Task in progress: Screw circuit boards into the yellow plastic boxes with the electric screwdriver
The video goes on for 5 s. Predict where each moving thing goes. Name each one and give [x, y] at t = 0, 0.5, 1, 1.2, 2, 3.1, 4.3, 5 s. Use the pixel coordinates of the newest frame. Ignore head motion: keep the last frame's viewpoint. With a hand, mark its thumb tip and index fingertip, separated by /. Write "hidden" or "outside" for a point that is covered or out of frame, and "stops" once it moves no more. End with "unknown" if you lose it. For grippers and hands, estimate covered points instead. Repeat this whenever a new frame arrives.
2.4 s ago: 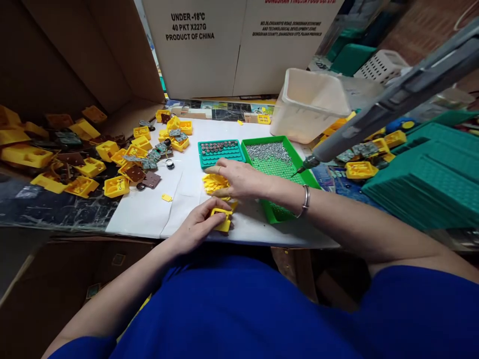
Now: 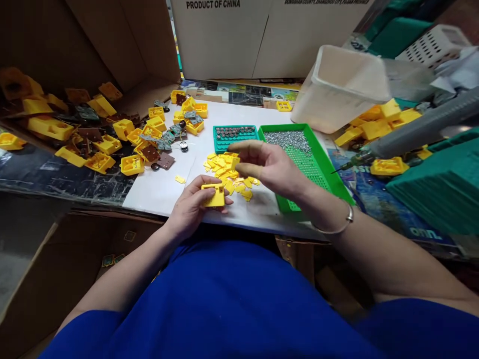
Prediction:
grey electric screwdriver: [427, 128] [427, 128] [427, 128] [427, 128] [427, 128] outside outside [473, 111]
yellow plastic box: [213, 195] [236, 203] [235, 200] [233, 201] [245, 200] [266, 199] [263, 197] [260, 197]
left hand: [219, 189]/[219, 183] [243, 197]/[242, 192] [242, 195]/[242, 190] [241, 196]/[241, 190] [253, 210]/[254, 194] [279, 198]/[271, 194] [275, 191]/[269, 191] [268, 194]/[267, 189]
right hand: [232, 169]/[228, 158] [251, 207]/[249, 209] [265, 203]/[257, 200] [261, 202]/[244, 198] [247, 204]/[249, 195] [442, 88]/outside [390, 116]/[371, 112] [432, 107]/[372, 141]

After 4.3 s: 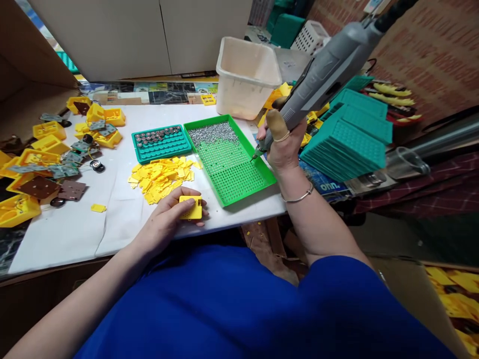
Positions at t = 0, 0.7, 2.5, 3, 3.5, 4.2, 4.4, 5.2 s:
grey electric screwdriver: [322, 75] [251, 114] [257, 141] [274, 108] hidden hidden hidden [253, 150]
yellow plastic box: [191, 207] [191, 207] outside hidden hidden hidden hidden hidden
yellow plastic box: [109, 139] [109, 139] [109, 139] [107, 142] outside outside outside [121, 254]
circuit board with speaker: hidden hidden hidden hidden hidden [33, 162] [42, 167] [140, 226]
left hand: [198, 199]/[199, 198] [195, 203]/[198, 196] [55, 309]/[69, 300] [119, 148]/[118, 147] outside outside outside [131, 238]/[132, 235]
right hand: [267, 108]/[261, 105] [236, 109]/[233, 141] [256, 115]/[256, 135] [240, 116]/[259, 92] [186, 153]/[195, 125] [33, 189]/[15, 179] [48, 178]/[36, 172] [168, 225]/[170, 222]

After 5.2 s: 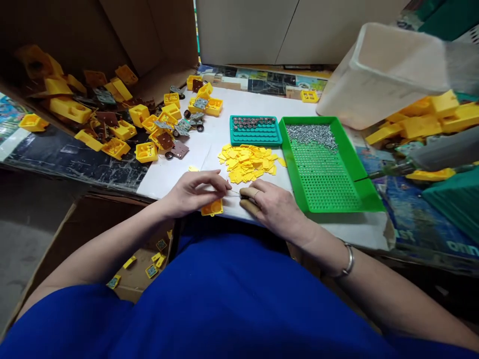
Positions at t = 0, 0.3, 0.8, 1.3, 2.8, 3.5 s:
yellow plastic box: [212, 206] [216, 213] [216, 213] [203, 201] [241, 190] [246, 186]
circuit board with speaker: [223, 191] [224, 190] [226, 188] [222, 197] [259, 180] [256, 198]
left hand: [222, 197]/[223, 196] [231, 206]/[237, 204] [232, 193]/[236, 183] [201, 220]/[214, 189] [257, 200]/[245, 180] [256, 186]/[251, 174]
right hand: [241, 201]/[241, 198] [242, 198]/[241, 198] [241, 198]/[241, 199] [242, 198]/[240, 200] [269, 195]/[261, 175] [262, 204]/[264, 200]

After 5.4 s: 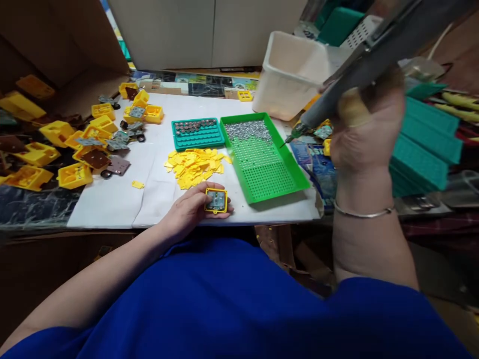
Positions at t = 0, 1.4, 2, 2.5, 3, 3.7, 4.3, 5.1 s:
grey electric screwdriver: hidden [349, 82] [304, 116] [315, 94] [346, 79] stops
yellow plastic box: [216, 200] [224, 197] [224, 198] [226, 198] [186, 196] [176, 203] [181, 192] [178, 193]
left hand: [215, 199]/[222, 190] [223, 197]/[228, 187] [224, 198]/[230, 187] [226, 197]/[229, 187] [192, 194]/[191, 189] [174, 200]/[179, 189] [190, 202]/[178, 179] [185, 204]/[176, 179]

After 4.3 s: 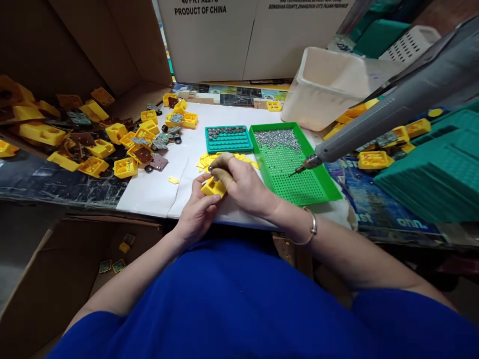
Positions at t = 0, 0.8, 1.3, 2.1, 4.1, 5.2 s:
grey electric screwdriver: [400, 108] [400, 108] [400, 108] [400, 108] [467, 100] [380, 80]
yellow plastic box: [214, 187] [211, 188] [211, 197] [165, 209] [250, 203] [255, 196]
small flat yellow cover: [173, 181] [173, 181] [173, 181] [174, 182] [256, 199] [261, 193]
right hand: [213, 170]/[211, 171] [215, 187]/[214, 186] [217, 194]/[216, 197] [179, 178]/[179, 181] [301, 172]/[297, 150] [306, 113]/[303, 124]

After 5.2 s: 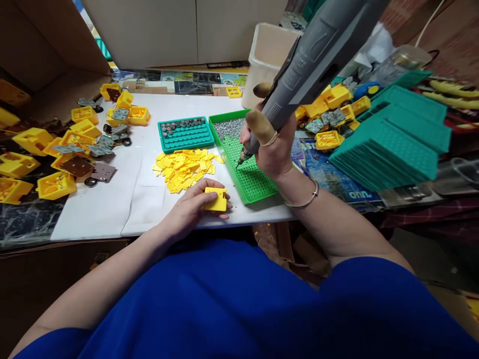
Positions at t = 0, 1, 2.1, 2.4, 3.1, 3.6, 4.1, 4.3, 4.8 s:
grey electric screwdriver: [314, 62] [297, 98] hidden hidden hidden [328, 141] stops
yellow plastic box: [139, 116] [139, 116] [140, 120] [123, 208] [133, 229] [145, 223] [167, 213] [166, 208] [165, 204]
circuit board with speaker: [121, 115] [121, 115] [121, 166] [122, 185] [129, 203] [139, 200] [171, 197] [170, 193] [170, 189]
left hand: [223, 194]/[222, 192] [222, 197]/[222, 191] [141, 126]/[143, 125] [107, 210]/[120, 210] [130, 240]/[132, 216] [151, 234]/[144, 215] [178, 228]/[172, 199] [180, 217]/[172, 197] [176, 209]/[173, 191]
right hand: [245, 105]/[251, 116] [225, 156]/[228, 142] unknown

